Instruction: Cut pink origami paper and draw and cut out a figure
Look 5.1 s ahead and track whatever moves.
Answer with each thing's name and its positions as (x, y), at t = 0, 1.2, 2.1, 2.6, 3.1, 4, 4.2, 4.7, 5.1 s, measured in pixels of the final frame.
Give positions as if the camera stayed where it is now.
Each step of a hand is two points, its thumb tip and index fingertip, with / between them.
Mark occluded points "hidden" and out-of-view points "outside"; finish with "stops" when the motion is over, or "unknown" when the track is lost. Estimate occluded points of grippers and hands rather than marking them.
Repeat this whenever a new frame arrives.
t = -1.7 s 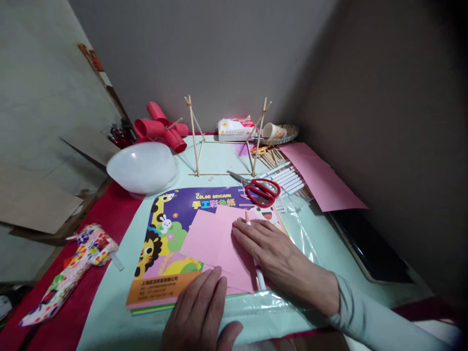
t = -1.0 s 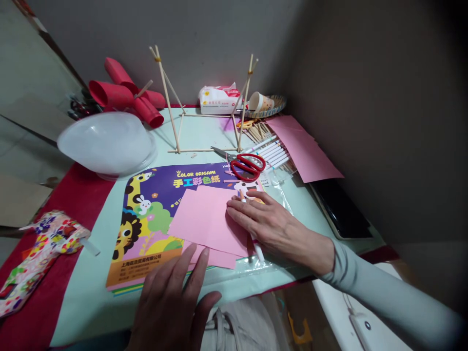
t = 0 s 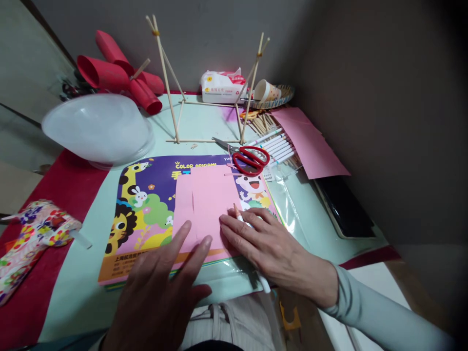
white marker with magenta band: (252, 255) (247, 217) (241, 221) stops
pink paper square with sketch: (215, 210) (206, 206) stops
plain pink paper square: (184, 214) (180, 206) stops
left hand: (201, 276)/(206, 243) (202, 269)/(202, 234) (205, 269)/(205, 228) (204, 268)/(203, 232) (202, 267)/(204, 235) (201, 269)/(204, 237) (203, 268)/(205, 235) (202, 267)/(202, 233) (201, 269)/(204, 236)
right hand: (240, 242)/(222, 230) (216, 210)/(223, 213) (214, 216)/(218, 218) (215, 218)/(218, 221) (216, 218)/(219, 221) (216, 220)/(220, 222) stops

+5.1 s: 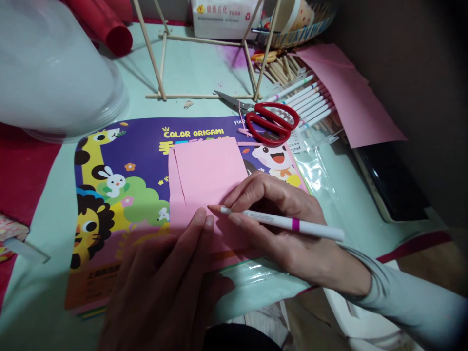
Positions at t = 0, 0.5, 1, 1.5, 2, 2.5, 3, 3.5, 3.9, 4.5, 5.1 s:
white marker with magenta band: (276, 221) (280, 223) (299, 223) (311, 216) (344, 228) (295, 234) (281, 229) (278, 229) (280, 229) (280, 230) (294, 237)
right hand: (231, 217)/(236, 223) (234, 218)/(238, 221) (247, 214)/(257, 222) (258, 202)/(270, 208) (277, 200)/(291, 214) (243, 231)/(254, 231) (239, 231)/(243, 227) (237, 234)/(242, 226) (236, 232)/(241, 224) (236, 233)/(240, 225) (245, 233)/(256, 237)

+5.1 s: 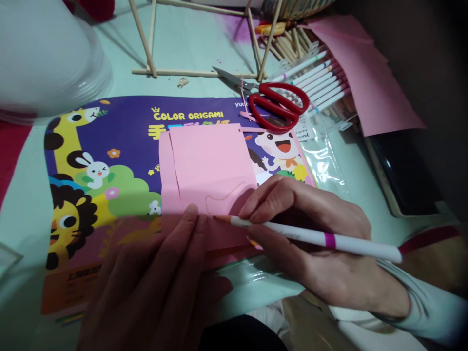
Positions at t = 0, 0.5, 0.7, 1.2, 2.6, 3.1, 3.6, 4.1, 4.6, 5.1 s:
white marker with magenta band: (306, 236) (338, 226) (351, 227) (335, 221) (332, 211) (339, 215) (418, 195) (326, 244) (289, 230) (287, 229)
left hand: (209, 269)/(212, 230) (198, 276)/(208, 224) (193, 273)/(207, 223) (196, 275)/(211, 227) (196, 271)/(210, 225) (195, 270)/(209, 225) (196, 271)/(209, 227) (209, 268)/(210, 230) (217, 270)/(208, 224) (215, 272)/(209, 228)
right hand: (247, 230)/(260, 235) (270, 212)/(282, 230) (277, 207)/(292, 227) (270, 202)/(281, 211) (273, 196)/(285, 202) (277, 196)/(292, 203) (345, 171)/(378, 162) (253, 227)/(264, 223) (236, 217)/(242, 221) (236, 216)/(242, 219)

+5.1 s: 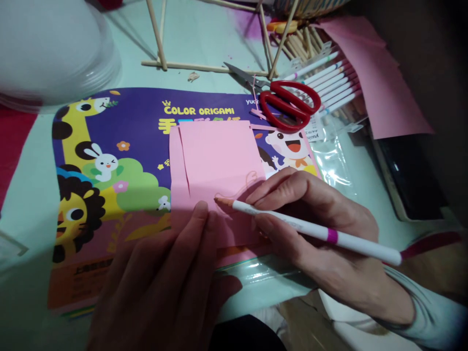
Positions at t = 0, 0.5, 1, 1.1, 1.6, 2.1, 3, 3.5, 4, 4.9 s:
white marker with magenta band: (307, 228) (306, 228) (303, 229) (303, 230) (306, 232) (305, 233) (340, 200) (341, 238) (315, 229) (312, 228)
left hand: (223, 270)/(220, 225) (224, 269)/(221, 225) (222, 270)/(220, 225) (221, 270)/(218, 224) (219, 272)/(219, 230) (217, 269)/(218, 230) (215, 267)/(222, 227) (221, 271)/(227, 237) (218, 273)/(225, 233) (220, 270)/(228, 233)
right hand: (252, 214)/(258, 217) (251, 215)/(255, 215) (247, 224)/(252, 219) (245, 226)/(252, 219) (248, 222)/(258, 221) (249, 223)/(259, 223) (290, 186)/(301, 189) (275, 226)/(284, 222) (259, 215)/(267, 216) (257, 216)/(263, 219)

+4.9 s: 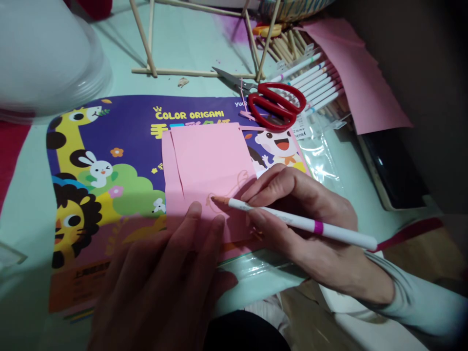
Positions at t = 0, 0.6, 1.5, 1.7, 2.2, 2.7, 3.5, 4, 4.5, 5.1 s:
white marker with magenta band: (295, 220) (292, 221) (314, 215) (303, 224) (303, 227) (300, 228) (299, 231) (301, 232) (307, 235) (307, 217)
left hand: (217, 267)/(221, 231) (213, 269)/(222, 231) (211, 267)/(222, 228) (211, 265)/(220, 230) (217, 267)/(224, 231) (214, 266)/(221, 228) (201, 267)/(212, 233) (217, 273)/(236, 248) (205, 268)/(219, 233) (212, 271)/(213, 230)
right hand: (246, 212)/(252, 215) (245, 215)/(249, 215) (261, 201)/(270, 215) (253, 215)/(264, 222) (249, 212)/(262, 219) (250, 218)/(263, 221) (252, 228)/(264, 225) (253, 228)/(267, 228) (254, 228)/(268, 228) (256, 213)/(270, 223)

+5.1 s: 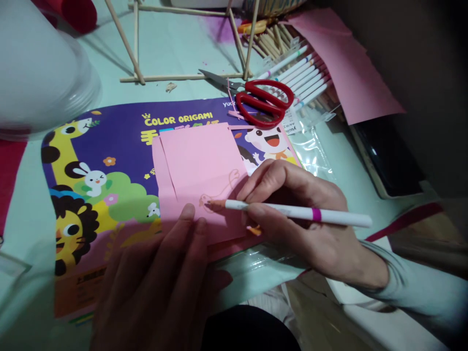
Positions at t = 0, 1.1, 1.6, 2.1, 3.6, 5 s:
white marker with magenta band: (290, 212) (287, 217) (331, 182) (294, 199) (294, 199) (285, 202)
left hand: (209, 270)/(207, 230) (210, 273)/(209, 231) (210, 266)/(218, 229) stops
right hand: (242, 212)/(257, 220) (242, 219)/(254, 222) (278, 176)/(289, 177) (250, 191)/(259, 201) (250, 189)/(260, 202) (243, 198)/(253, 206)

